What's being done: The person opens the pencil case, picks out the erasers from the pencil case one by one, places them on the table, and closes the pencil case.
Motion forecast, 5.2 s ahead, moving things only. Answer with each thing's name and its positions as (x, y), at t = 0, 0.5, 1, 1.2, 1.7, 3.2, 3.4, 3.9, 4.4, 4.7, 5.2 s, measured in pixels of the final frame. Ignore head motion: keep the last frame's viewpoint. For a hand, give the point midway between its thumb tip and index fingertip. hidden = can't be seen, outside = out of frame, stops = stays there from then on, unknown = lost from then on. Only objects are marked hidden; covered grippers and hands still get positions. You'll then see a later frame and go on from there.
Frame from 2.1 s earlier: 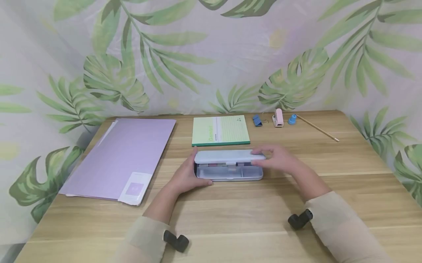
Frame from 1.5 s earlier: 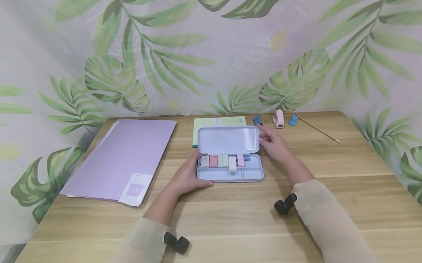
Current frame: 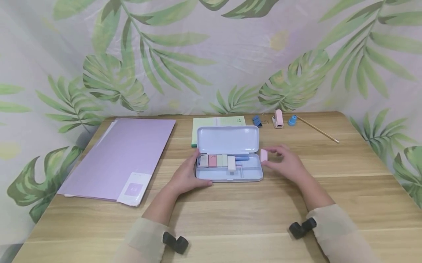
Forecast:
light pink eraser: (264, 155) (282, 160) stops
white eraser: (231, 163) (231, 163) (231, 163) (231, 163) (231, 163) (291, 162) stops
pale green eraser: (225, 160) (225, 160) (225, 160) (225, 160) (225, 160) (225, 160) (225, 160) (225, 160) (224, 161) (228, 159) (267, 155)
right hand: (255, 156) (273, 160) (256, 157) (240, 159) (225, 163) (282, 162) (279, 157) (231, 158) (217, 161) (220, 159) (257, 155)

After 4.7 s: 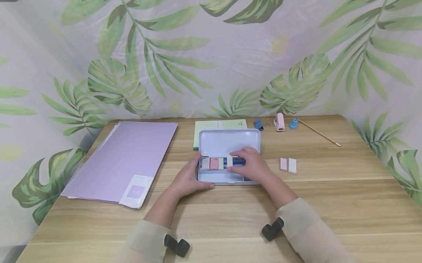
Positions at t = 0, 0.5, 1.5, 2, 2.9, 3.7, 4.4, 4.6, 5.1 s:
pale green eraser: (229, 161) (268, 157) (302, 166) stops
pale green eraser: (221, 163) (221, 163) (221, 163) (221, 163) (220, 163) (255, 158) (312, 165) (312, 168) (311, 169)
right hand: (221, 162) (259, 158) (292, 165) (255, 160) (212, 164) (245, 158) (301, 164) (301, 167) (298, 164)

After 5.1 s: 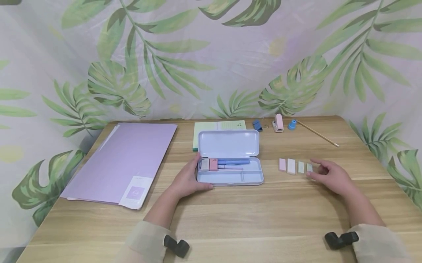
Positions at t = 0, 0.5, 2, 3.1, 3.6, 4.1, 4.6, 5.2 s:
dark pink eraser: (214, 164) (214, 164) (223, 160) (319, 168) (319, 171) stops
right hand: (297, 165) (253, 160) (215, 160) (308, 167) (310, 169) (271, 159) (222, 158) (199, 164)

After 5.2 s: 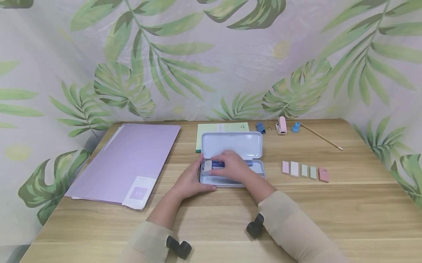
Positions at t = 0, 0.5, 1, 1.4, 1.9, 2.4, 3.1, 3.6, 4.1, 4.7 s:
grayish white eraser: (208, 166) (208, 166) (227, 163) (272, 161) (329, 169) (337, 177) stops
right hand: (203, 166) (203, 167) (221, 163) (264, 161) (319, 169) (329, 177) (313, 162) (265, 140) (251, 136) unknown

